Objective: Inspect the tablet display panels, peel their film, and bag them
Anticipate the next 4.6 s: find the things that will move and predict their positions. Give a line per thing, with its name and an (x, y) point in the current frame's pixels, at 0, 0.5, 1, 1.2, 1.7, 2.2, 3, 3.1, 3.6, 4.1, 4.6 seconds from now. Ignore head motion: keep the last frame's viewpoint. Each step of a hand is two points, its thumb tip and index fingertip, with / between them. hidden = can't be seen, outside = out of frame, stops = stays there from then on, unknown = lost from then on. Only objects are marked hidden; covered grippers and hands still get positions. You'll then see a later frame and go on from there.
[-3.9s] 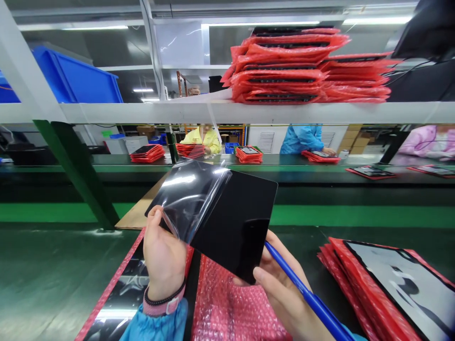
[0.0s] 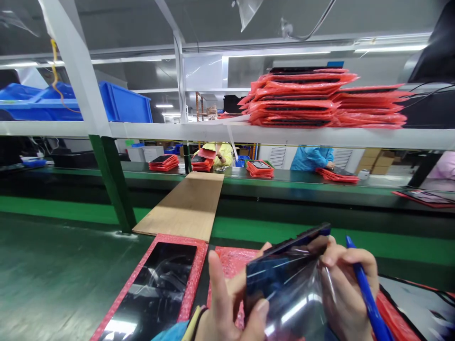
black tablet display panel with clear film: (290, 289) (304, 286) (298, 290) (286, 291) (280, 291) (277, 299) (273, 288) (281, 289) (295, 282) (301, 285) (303, 283)
blue pen: (366, 289) (387, 308) (387, 306) (355, 280) (347, 272) (350, 268) (326, 261) (332, 260) (346, 258) (369, 271) (371, 272)
right hand: (326, 259)/(344, 261) (346, 275)/(368, 282) (338, 266)/(353, 261) (313, 248)/(320, 243) (302, 244)/(311, 239) (304, 246)/(310, 236) (287, 242)/(285, 220) (291, 239)/(290, 220) (302, 236)/(304, 218) (315, 240)/(318, 220) (317, 241)/(321, 221)

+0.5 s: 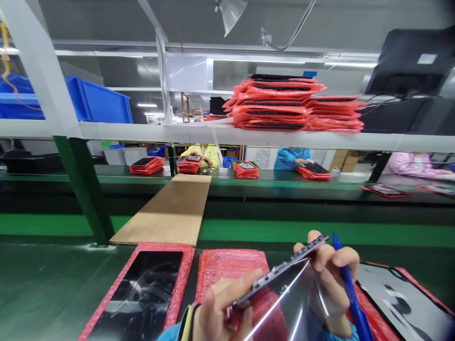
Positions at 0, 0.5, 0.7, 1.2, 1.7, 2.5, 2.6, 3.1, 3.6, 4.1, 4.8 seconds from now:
black tablet display panel with clear film: (284, 279) (279, 284) (268, 286) (263, 287) (261, 295) (257, 284) (266, 284) (277, 276) (282, 278) (284, 276) (259, 261)
blue pen: (351, 289) (351, 287) (327, 268) (320, 262) (324, 257) (304, 253) (308, 252) (321, 249) (338, 258) (340, 259) (315, 244)
right hand: (319, 265)/(337, 268) (312, 256)/(325, 251) (292, 242)/(298, 237) (283, 239)/(291, 234) (285, 241)/(290, 232) (270, 239)/(268, 218) (273, 236)/(273, 217) (284, 232)/(285, 215) (294, 235)/(296, 216) (296, 235)/(299, 217) (287, 219)/(291, 208)

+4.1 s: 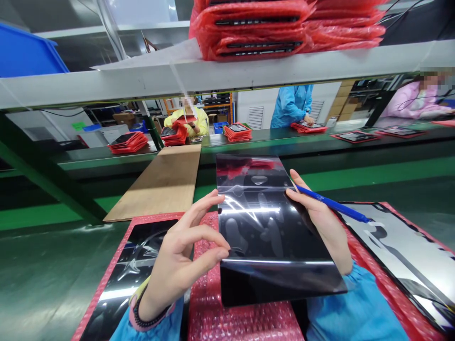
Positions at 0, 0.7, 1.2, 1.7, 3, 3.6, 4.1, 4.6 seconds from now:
black tablet display panel with clear film: (270, 229) (245, 218) (108, 190) (87, 194) (71, 193) (107, 196) (120, 206) (121, 207)
blue pen: (332, 204) (306, 193) (216, 117) (217, 112) (213, 114) (188, 285) (200, 297) (195, 295)
left hand: (226, 243)/(232, 252) (218, 228)/(217, 198) (109, 209)/(94, 187) (91, 211)/(73, 191) (92, 207)/(69, 194) (117, 215)/(104, 191) (122, 228)/(105, 197) (122, 226)/(103, 198)
right hand: (286, 187)/(290, 167) (275, 171)/(281, 160) (199, 105)/(205, 110) (198, 104)/(198, 108) (194, 107)/(197, 111) (135, 246)/(158, 237) (153, 272)/(171, 265) (156, 266)/(168, 266)

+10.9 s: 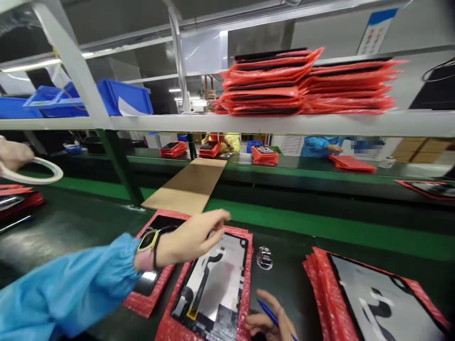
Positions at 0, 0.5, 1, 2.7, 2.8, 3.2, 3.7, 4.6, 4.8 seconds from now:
black tablet display panel with clear film: (213, 282) (213, 282) (213, 282) (209, 224) (208, 224) (211, 227) (216, 226) (222, 226) (221, 226)
blue pen: hidden (257, 309) (247, 307) hidden (282, 288) (264, 263) (263, 248) (254, 253) (252, 254)
left hand: (226, 232)/(231, 224) (188, 266)/(195, 257) (186, 267)/(191, 257) (184, 217)/(185, 197) (183, 217)/(184, 197) (187, 219)/(187, 199) (191, 217)/(195, 209) (204, 274)/(206, 275) (200, 248)/(204, 252)

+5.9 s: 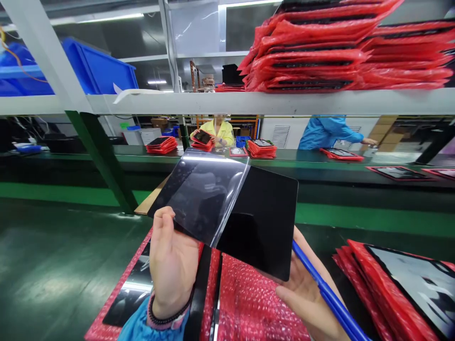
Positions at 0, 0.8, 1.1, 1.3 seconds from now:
black tablet display panel with clear film: (227, 210) (233, 227) (231, 230) (225, 237)
blue pen: (328, 294) (348, 312) (350, 321) (360, 329)
left hand: (166, 211)/(171, 211) (173, 202)/(175, 201) (171, 203)/(171, 204) (167, 204)/(167, 205)
right hand: (274, 280)/(285, 222) (280, 279)/(268, 242) (277, 283)/(259, 252) (291, 279)/(274, 287)

